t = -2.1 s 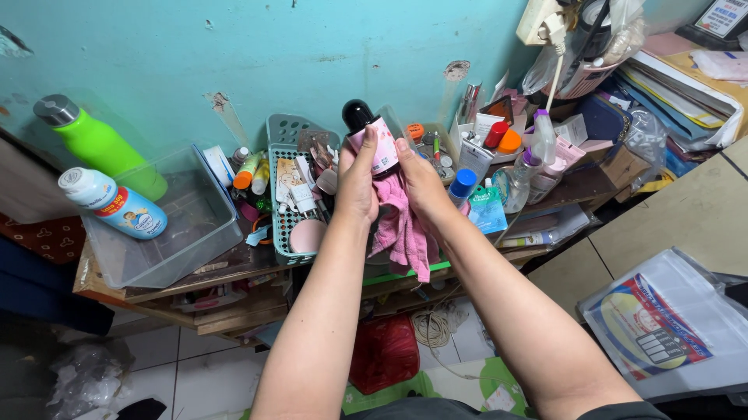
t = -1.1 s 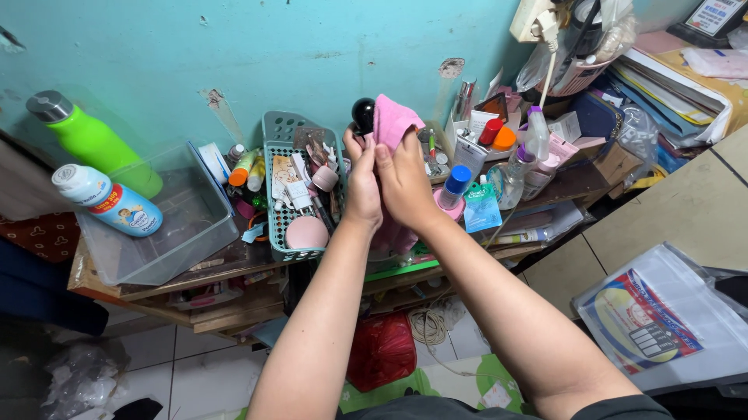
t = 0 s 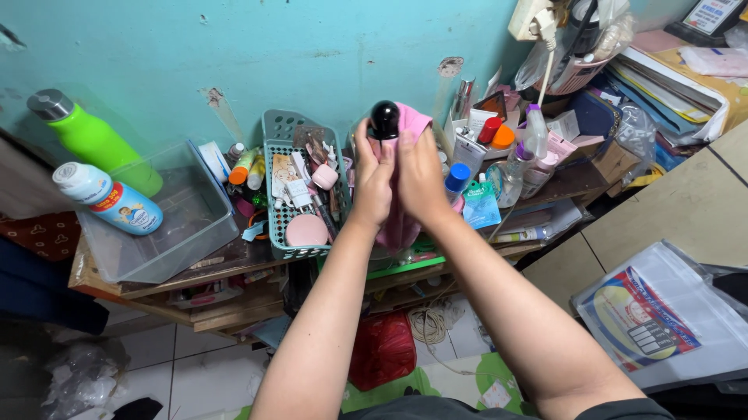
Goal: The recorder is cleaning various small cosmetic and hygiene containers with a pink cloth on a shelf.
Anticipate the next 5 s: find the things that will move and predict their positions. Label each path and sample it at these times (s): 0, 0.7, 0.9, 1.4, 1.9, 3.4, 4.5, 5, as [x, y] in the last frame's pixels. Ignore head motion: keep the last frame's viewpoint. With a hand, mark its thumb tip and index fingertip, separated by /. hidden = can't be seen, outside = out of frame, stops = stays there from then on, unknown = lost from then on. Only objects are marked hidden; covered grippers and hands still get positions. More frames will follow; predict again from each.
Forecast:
pink cloth: [404, 175] [404, 132] [393, 122] [408, 202] [396, 195] [400, 193] [395, 204] [395, 191]
left hand: [388, 141]/[372, 114] [383, 147]/[357, 119] [387, 147]/[366, 120] [388, 167]/[377, 126] [389, 158]/[375, 126] [370, 136]/[356, 121] [375, 137]/[371, 127] [356, 133]/[375, 125]
right hand: [408, 131]/[400, 116] [388, 162]/[387, 151] [379, 163]/[379, 144] [386, 120]/[390, 117] [412, 116]/[406, 123] [422, 154]/[407, 137] [398, 163]/[390, 162] [407, 150]/[397, 142]

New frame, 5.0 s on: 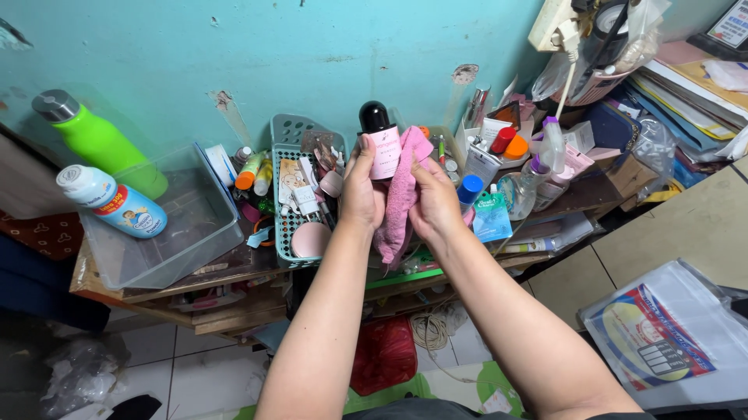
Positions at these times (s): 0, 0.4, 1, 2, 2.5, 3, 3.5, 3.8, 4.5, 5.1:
pink cloth: [400, 196] [401, 188] [363, 212] [232, 218] [268, 188] [266, 177] [267, 178] [275, 177] [239, 196] [362, 146]
dark bottle with pink label and black cap: [380, 142] [365, 141] [311, 146] [169, 182] [171, 176] [176, 192] [171, 192] [176, 195] [170, 190] [170, 190]
left hand: [363, 137]/[382, 129] [391, 151]/[373, 135] [331, 152]/[303, 136] [181, 193]/[150, 174] [171, 199]/[136, 188] [169, 219]/[170, 213] [168, 217]/[172, 211] [167, 220]/[170, 217] [200, 189]/[200, 185] [301, 172]/[303, 166]
right hand: [413, 155]/[403, 147] [423, 147]/[403, 143] [351, 161]/[340, 153] [159, 181]/[165, 156] [160, 202]/[158, 158] [157, 210]/[147, 170] [163, 204]/[152, 168] [185, 188]/[181, 180] [191, 144]/[210, 141] [387, 66]/[382, 73]

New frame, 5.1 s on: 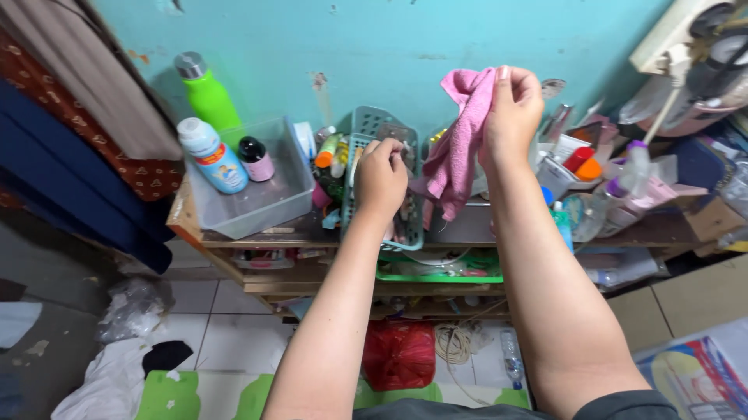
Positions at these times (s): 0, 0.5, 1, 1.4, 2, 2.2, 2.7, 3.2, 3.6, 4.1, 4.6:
pink cloth: [458, 140] [507, 178] [456, 207] [461, 211] [462, 210] [506, 224] [514, 195] [515, 136] [502, 134] [491, 127] [474, 181]
white bottle with blue cap: [546, 197] [546, 197] [546, 197] [551, 195] [547, 165] [536, 151] [483, 151] [487, 174] [479, 173] [462, 121] [467, 160]
left hand: [397, 153]/[400, 149] [460, 173]/[465, 169] [539, 186]/[527, 164] [558, 210]/[542, 195] [560, 169]/[543, 152] [539, 144]/[522, 129] [472, 132]/[465, 124] [484, 147]/[490, 144] [470, 145]/[480, 147] [453, 120]/[468, 127] [460, 132]/[469, 135]
right hand: [504, 68]/[496, 75] [543, 118]/[541, 121] [472, 190]/[471, 168] [465, 198]/[479, 168] [497, 204]/[499, 189] [511, 190]/[512, 178] [550, 167]/[552, 154] [507, 157]/[513, 125] [497, 158]/[501, 127] [483, 163]/[482, 133] [480, 121]/[471, 99]

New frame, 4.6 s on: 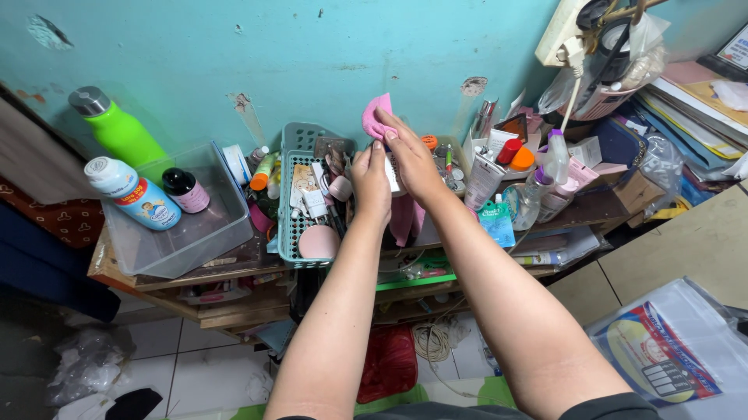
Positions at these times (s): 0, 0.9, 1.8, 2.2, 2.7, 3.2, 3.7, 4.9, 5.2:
pink cloth: [395, 192] [390, 213] [385, 208] [396, 207] [382, 213] [356, 137] [357, 113] [382, 194] [376, 176]
white bottle with blue cap: [390, 170] [381, 173] [378, 174] [379, 174] [372, 157] [345, 131] hidden [363, 145] [357, 137]
left hand: [377, 143]/[388, 144] [370, 144]/[381, 154] [366, 142]/[378, 147] [375, 147]/[382, 157] [366, 137]/[371, 137] [337, 142]/[358, 142] [347, 139]/[368, 135] [352, 138]/[364, 136] [342, 137]/[353, 127]
right hand: [389, 132]/[378, 110] [378, 136]/[366, 118] [367, 135]/[361, 132] [382, 124]/[376, 132] [377, 121]/[367, 118] [357, 171]/[352, 144] [363, 135]/[355, 111] [383, 137]/[377, 117] [375, 152]/[375, 125]

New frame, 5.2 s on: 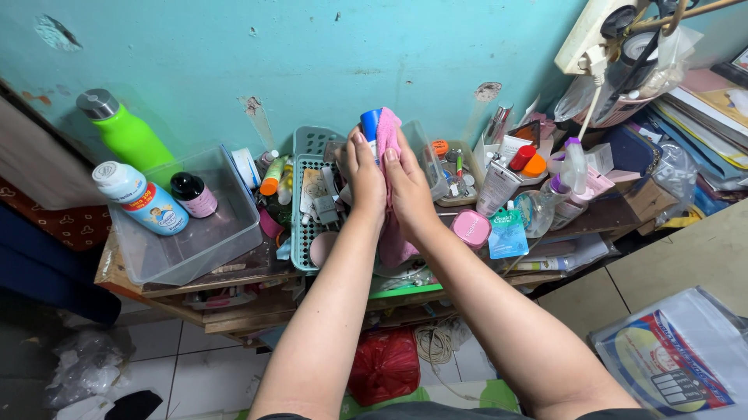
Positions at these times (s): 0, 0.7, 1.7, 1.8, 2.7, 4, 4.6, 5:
pink cloth: [390, 175] [414, 230] [401, 217] [399, 217] [418, 213] [392, 220] [298, 219] [265, 212]
white bottle with blue cap: [370, 135] [394, 134] [383, 130] [388, 130] [395, 160] [319, 145] [189, 182] [168, 185]
left hand: [356, 135]/[366, 125] [386, 133]/[398, 133] [393, 141]/[379, 119] [401, 144]/[382, 117] [398, 172]/[394, 143] [343, 154]/[325, 149] [224, 184]/[206, 174] [197, 196]/[179, 187]
right hand: [391, 150]/[390, 123] [417, 132]/[412, 141] [404, 158]/[394, 161] [407, 159]/[395, 159] [408, 134]/[409, 130] [355, 148]/[352, 121] [205, 175]/[192, 137] [182, 180]/[165, 144]

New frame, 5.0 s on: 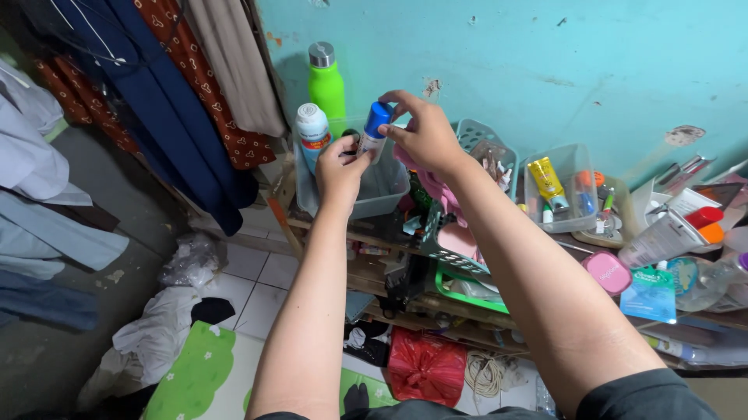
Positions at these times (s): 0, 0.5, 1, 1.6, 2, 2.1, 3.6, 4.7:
pink cloth: [432, 184] [422, 170] [478, 178] [478, 173] [465, 166] [465, 166] [588, 222] [525, 270]
white bottle with blue cap: [374, 131] [377, 133] [377, 136] [374, 130] [372, 132] [372, 131] [398, 139] [398, 139]
left hand: [373, 149]/[359, 137] [361, 161]/[369, 148] [364, 160]/[376, 153] [366, 158]/[377, 152] [368, 162]/[376, 144] [369, 161]/[376, 145] [588, 204]/[584, 205] [693, 253]/[689, 235]
right hand: [381, 131]/[382, 97] [383, 137]/[382, 109] [382, 143]/[378, 118] [388, 135]/[376, 125] [387, 141]/[376, 128] [386, 141]/[377, 127] [620, 196]/[602, 202] [657, 248]/[632, 238]

